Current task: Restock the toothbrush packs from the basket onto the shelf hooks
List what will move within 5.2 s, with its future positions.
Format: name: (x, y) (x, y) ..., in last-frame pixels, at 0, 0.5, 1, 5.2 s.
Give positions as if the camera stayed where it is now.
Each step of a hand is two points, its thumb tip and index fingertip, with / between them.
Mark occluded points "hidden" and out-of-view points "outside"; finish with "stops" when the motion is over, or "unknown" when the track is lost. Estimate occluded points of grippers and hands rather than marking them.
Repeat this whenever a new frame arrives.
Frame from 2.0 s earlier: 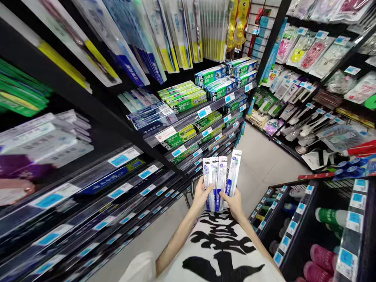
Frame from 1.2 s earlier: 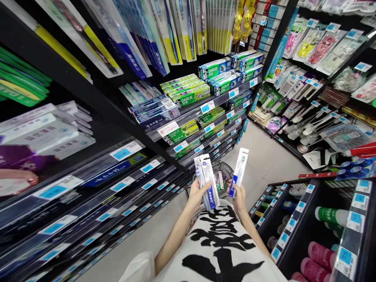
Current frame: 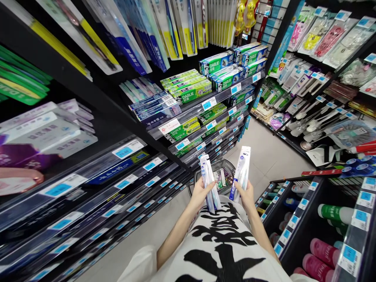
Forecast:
white and blue toothbrush pack: (241, 173) (227, 178) (245, 170) (130, 40)
white and blue toothbrush pack: (216, 180) (219, 181) (257, 170) hidden
white and blue toothbrush pack: (211, 182) (215, 183) (198, 177) hidden
white and blue toothbrush pack: (206, 183) (211, 183) (195, 179) hidden
left hand: (214, 182)/(211, 178) (219, 181)/(217, 174) (203, 171)/(200, 171) unknown
right hand: (237, 182)/(240, 177) (221, 192)/(222, 183) (245, 180)/(248, 175) (157, 85)/(166, 78)

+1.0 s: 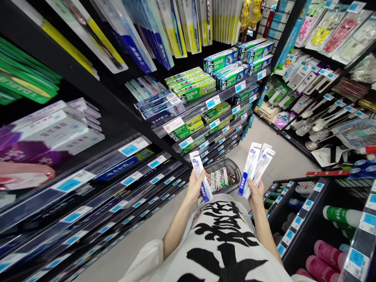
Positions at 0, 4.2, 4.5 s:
white and blue toothbrush pack: (249, 169) (135, 38) (123, 23)
white and blue toothbrush pack: (260, 170) hidden (186, 181)
white and blue toothbrush pack: (201, 175) hidden (174, 181)
white and blue toothbrush pack: (198, 178) hidden (166, 178)
right hand: (248, 179)/(251, 175) (162, 83)/(170, 76) (225, 154)/(221, 155)

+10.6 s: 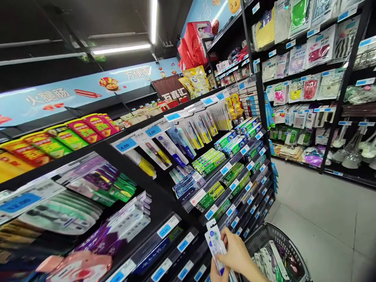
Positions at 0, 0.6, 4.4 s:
white and blue toothbrush pack: (217, 247) (262, 216) (272, 256)
white and blue toothbrush pack: hidden (243, 275) (212, 268)
right hand: (220, 258)/(221, 243) (259, 203)/(260, 208) unknown

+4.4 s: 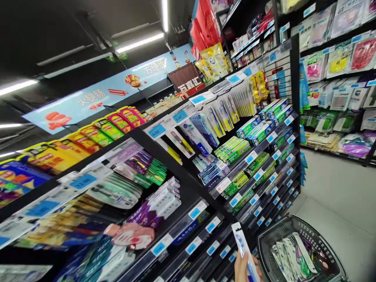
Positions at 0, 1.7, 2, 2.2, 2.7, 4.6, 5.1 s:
white and blue toothbrush pack: (246, 252) (261, 262) (273, 251) (274, 247) (273, 237) (206, 141) (220, 148)
left hand: (249, 248)/(249, 251) (259, 248)/(259, 248) (263, 237)/(270, 239) (264, 231)/(270, 229) (263, 214)/(253, 202) (200, 133)/(183, 123) (244, 199)/(240, 186)

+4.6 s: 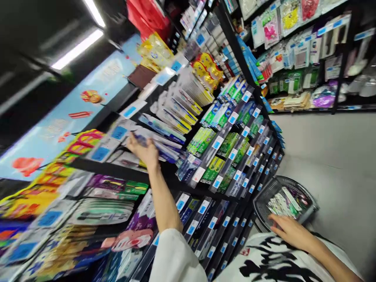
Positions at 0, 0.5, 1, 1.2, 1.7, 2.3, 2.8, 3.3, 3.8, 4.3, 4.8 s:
white and blue toothbrush pack: (291, 198) (291, 198) (291, 198) (291, 198) (291, 198) (291, 198) (284, 194) (279, 199) (274, 193) stops
white and blue toothbrush pack: (156, 144) (173, 147) hidden hidden hidden hidden hidden hidden hidden hidden hidden
white patterned toothbrush pack: hidden hidden hidden hidden hidden hidden hidden hidden (280, 213) (272, 212) (274, 226)
left hand: (152, 138)/(130, 133) (208, 182)/(205, 172) (255, 256)/(255, 247) (252, 250)/(249, 241) (265, 256)/(262, 248) (271, 248)/(277, 249) (261, 248)/(271, 248) (264, 249)/(275, 255) (270, 225)/(276, 229) (273, 207)/(272, 208) (276, 221)/(275, 222)
right hand: (271, 226)/(267, 222) (283, 228)/(283, 222) (285, 229)/(286, 223) (283, 226)/(283, 220) (287, 220)/(286, 217) (290, 212)/(291, 208) (289, 213)/(289, 211) (291, 212)/(289, 211) (279, 219)/(279, 222) (274, 229)/(273, 231) (281, 211)/(280, 210)

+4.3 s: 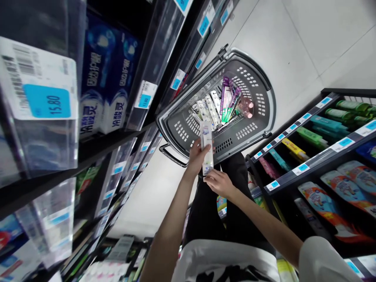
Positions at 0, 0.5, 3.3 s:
white patterned toothbrush pack: (207, 149) (204, 161) hidden
purple toothbrush pack: (225, 96) (225, 96) outside
left hand: (212, 145)/(207, 138) (209, 155)/(204, 150) unknown
right hand: (206, 180)/(203, 182) (219, 136)/(218, 133) outside

